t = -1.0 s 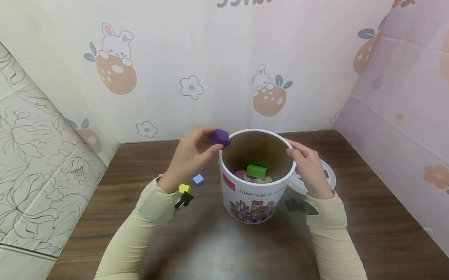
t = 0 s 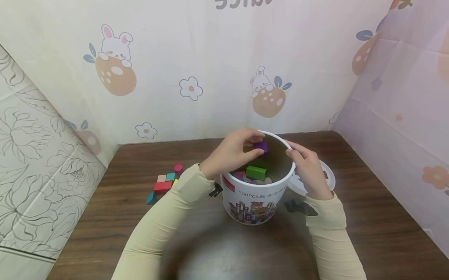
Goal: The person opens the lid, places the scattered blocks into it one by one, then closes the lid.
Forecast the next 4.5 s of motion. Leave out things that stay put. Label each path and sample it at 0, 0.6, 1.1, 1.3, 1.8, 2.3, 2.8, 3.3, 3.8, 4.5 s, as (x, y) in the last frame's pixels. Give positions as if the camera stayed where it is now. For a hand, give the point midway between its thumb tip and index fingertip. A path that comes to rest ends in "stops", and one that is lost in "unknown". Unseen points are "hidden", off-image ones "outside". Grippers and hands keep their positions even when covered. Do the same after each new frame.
purple block: (261, 147) (240, 168) stops
lime-yellow cube: (184, 191) (184, 191) (184, 191) (184, 191) (184, 191) (184, 191) (184, 191) (187, 184) (195, 153) (245, 136)
left hand: (271, 146) (259, 142) (221, 142) (212, 156) (193, 185) (188, 192) (191, 190) (194, 185) (199, 155) (250, 137)

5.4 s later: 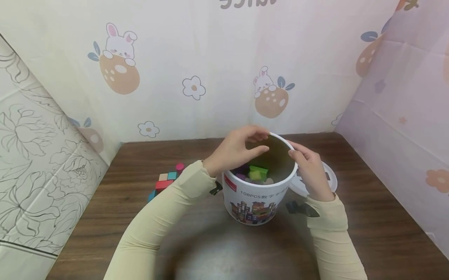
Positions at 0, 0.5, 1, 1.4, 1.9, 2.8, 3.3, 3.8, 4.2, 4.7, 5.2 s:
light blue cube: (200, 180) (200, 180) (200, 180) (200, 180) (202, 179) (203, 181) (202, 167) (207, 144) (228, 136) (263, 145) (266, 151)
left hand: (276, 143) (258, 140) (219, 141) (213, 160) (212, 176) (208, 181) (212, 168) (216, 144) (237, 137) (272, 147) (277, 153)

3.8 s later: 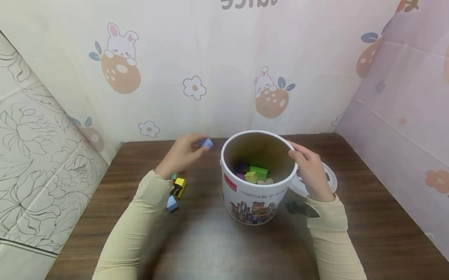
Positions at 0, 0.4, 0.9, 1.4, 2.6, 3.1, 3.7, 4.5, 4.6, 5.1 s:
light blue cube: (208, 144) (228, 136) (263, 145) (267, 151) (267, 181) stops
magenta cylinder block: (181, 167) (181, 167) (181, 167) (181, 167) (181, 167) (181, 167) (182, 166) (185, 158) (187, 155) (205, 136)
left hand: (216, 144) (237, 137) (273, 147) (278, 153) (227, 131) (200, 153) (190, 167) (193, 160) (196, 157) (213, 137)

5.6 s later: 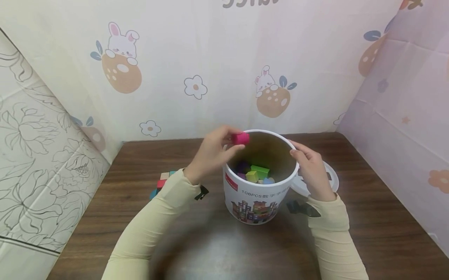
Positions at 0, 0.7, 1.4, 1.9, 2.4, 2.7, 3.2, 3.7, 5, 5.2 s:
magenta cylinder block: (241, 138) (268, 147) (263, 178) hidden hidden hidden hidden hidden hidden hidden
yellow rectangular block: (179, 186) (179, 186) (179, 186) (179, 186) (179, 186) (179, 186) (184, 184) (183, 185) (196, 154) (202, 148)
left hand: (250, 142) (278, 149) (279, 155) (271, 150) (226, 149) (204, 164) (188, 188) (187, 186) (199, 155) (205, 149)

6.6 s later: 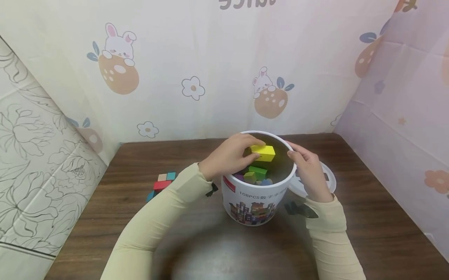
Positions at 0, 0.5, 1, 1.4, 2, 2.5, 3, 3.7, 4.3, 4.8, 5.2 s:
yellow rectangular block: (263, 153) (253, 178) stops
teal cube: (171, 176) (171, 176) (171, 176) (171, 176) (171, 176) (172, 176) (171, 173) (201, 149) (240, 140) (265, 152) (263, 163)
left hand: (270, 152) (271, 153) (246, 146) (209, 143) (181, 170) (181, 176) (180, 174) (205, 150) (243, 144) (269, 154) (270, 159)

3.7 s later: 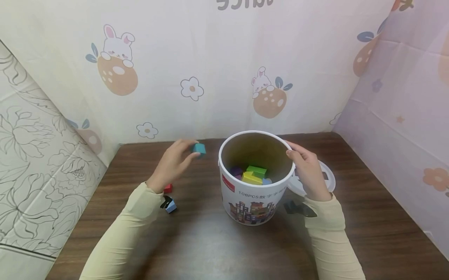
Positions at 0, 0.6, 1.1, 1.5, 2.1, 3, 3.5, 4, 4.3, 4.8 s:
teal cube: (199, 149) (237, 139) (262, 151) (260, 162) hidden hidden hidden hidden hidden hidden
left hand: (204, 150) (242, 143) (268, 153) (269, 158) (266, 158) (196, 155) (174, 167) (174, 174) stops

